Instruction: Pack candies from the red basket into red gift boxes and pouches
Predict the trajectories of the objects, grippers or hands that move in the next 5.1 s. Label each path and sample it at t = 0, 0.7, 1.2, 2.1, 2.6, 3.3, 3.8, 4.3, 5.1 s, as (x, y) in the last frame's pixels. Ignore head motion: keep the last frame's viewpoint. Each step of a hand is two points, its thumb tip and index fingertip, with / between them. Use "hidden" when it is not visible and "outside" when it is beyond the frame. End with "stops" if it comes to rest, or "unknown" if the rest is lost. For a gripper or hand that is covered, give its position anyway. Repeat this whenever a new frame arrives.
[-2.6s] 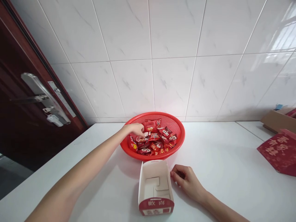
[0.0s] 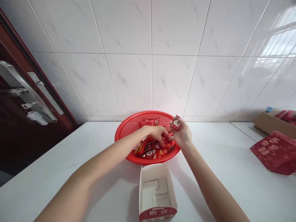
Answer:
bunch of assorted red wrapped candies: (176, 123) (175, 123) (175, 123) (172, 121) (174, 121) (174, 120) (168, 120) (171, 117) (171, 118)
left hand: (163, 145)/(168, 141) (154, 132)/(159, 134) (159, 148)/(164, 146) (167, 126)/(170, 120) (150, 143)/(146, 139) (150, 116)/(153, 110) (159, 116)/(159, 107) (161, 116)/(160, 117) (145, 127)/(151, 124)
right hand: (176, 117)/(175, 119) (176, 116)/(174, 118) (176, 118)/(174, 118) (166, 120)/(168, 119) (169, 119)/(173, 120) (168, 119)/(171, 120) (166, 120)/(168, 119) (172, 117)/(174, 118) (173, 118)/(174, 119)

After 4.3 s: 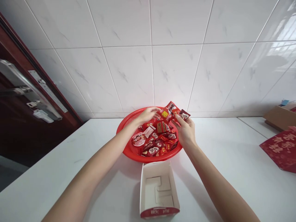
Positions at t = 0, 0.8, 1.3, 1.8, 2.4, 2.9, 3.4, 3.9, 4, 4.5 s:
red gift box with white interior and rounded flap: (159, 191) (159, 191) (159, 191) (159, 191) (159, 191) (159, 191) (159, 191) (159, 191) (159, 191) (157, 215)
bunch of assorted red wrapped candies: (173, 113) (174, 114) (174, 114) (172, 115) (168, 116) (168, 114) (168, 115) (175, 135) (167, 148) (155, 191)
left hand: (163, 112)/(163, 114) (147, 123)/(153, 121) (153, 128)/(154, 126) (153, 119)/(152, 120) (156, 106)/(155, 105) (161, 113)/(161, 111) (164, 109)/(165, 114) (148, 179)/(155, 171) (149, 193)/(157, 186) outside/(163, 175)
right hand: (174, 114)/(177, 115) (175, 114)/(177, 115) (174, 115)/(176, 115) (173, 116)/(175, 116) (169, 117)/(170, 116) (170, 115)/(171, 114) (169, 116)/(169, 114) (181, 134)/(178, 126) (179, 151)/(176, 142) (159, 206)/(154, 207)

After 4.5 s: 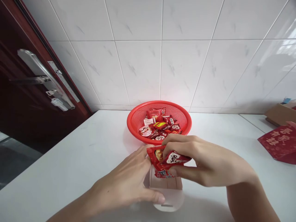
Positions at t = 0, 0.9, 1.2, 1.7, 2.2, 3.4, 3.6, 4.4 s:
red gift box with white interior and rounded flap: (166, 181) (165, 181) (164, 180) (164, 180) (166, 181) (165, 180) (165, 177) (171, 179)
bunch of assorted red wrapped candies: (166, 162) (165, 165) (163, 170) (162, 174) (166, 170) (164, 174) stops
left hand: (164, 202)/(171, 154) (163, 202)/(164, 150) (162, 199)/(165, 154) (162, 201)/(164, 151) (165, 201)/(167, 154) (164, 199)/(165, 154) (166, 197)/(163, 145) (169, 181)/(169, 144)
right hand: (170, 169)/(166, 169) (173, 170)/(177, 177) (172, 170)/(174, 175) (170, 177)/(175, 179) (170, 161)/(167, 166) (161, 159)/(158, 166) (173, 157)/(173, 157) (180, 182)/(166, 162)

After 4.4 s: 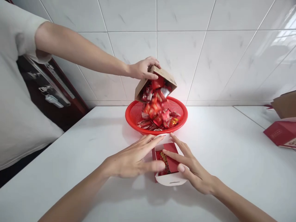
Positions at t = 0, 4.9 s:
right hand: (177, 166)/(163, 150) (195, 147)/(191, 148)

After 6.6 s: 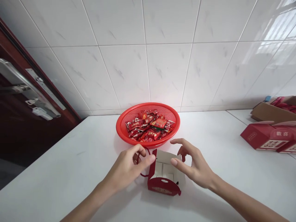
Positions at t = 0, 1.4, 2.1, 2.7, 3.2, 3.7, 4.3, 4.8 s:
red gift box with cord handle: (164, 173) (151, 176) stops
bunch of red and gold candy packets: hidden hidden (147, 118) (149, 118) (149, 113) (153, 107) (160, 108) (163, 107)
left hand: (153, 156)/(146, 161) (133, 187)/(136, 153) (145, 121)/(148, 117) (149, 125)/(150, 115) (151, 115)/(149, 117) (146, 109)/(146, 116) (145, 132)/(145, 126) (144, 122)/(145, 118)
right hand: (171, 158)/(170, 147) (163, 180)/(154, 159) (168, 132)/(168, 136) (169, 133)/(168, 137) (154, 113)/(156, 112) (155, 110)/(156, 112) (158, 111)/(160, 108) (158, 111)/(159, 108)

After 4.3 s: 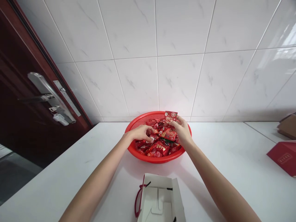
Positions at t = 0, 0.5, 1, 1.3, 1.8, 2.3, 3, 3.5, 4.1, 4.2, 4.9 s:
bunch of red and gold candy packets: (171, 118) (173, 118) (173, 118) (175, 117) (173, 118) (166, 121) (171, 121) (171, 122) (167, 122) (166, 123) (169, 121)
left hand: (153, 143)/(154, 135) (152, 131)/(154, 127) (148, 130)/(152, 128) (150, 135)/(152, 134) (154, 133)/(150, 135) (164, 127)/(160, 121) (151, 128)/(154, 129) (135, 144)/(144, 142) (151, 127)/(154, 128) (151, 126)/(154, 127) (152, 124)/(159, 124)
right hand: (169, 121)/(170, 118) (169, 121)/(169, 118) (169, 121)/(169, 118) (170, 120)/(170, 117) (169, 121)/(169, 118) (162, 125)/(163, 120) (170, 118)/(171, 120) (169, 119)/(173, 120) (167, 121)/(167, 121) (167, 121)/(166, 121) (169, 119)/(169, 119)

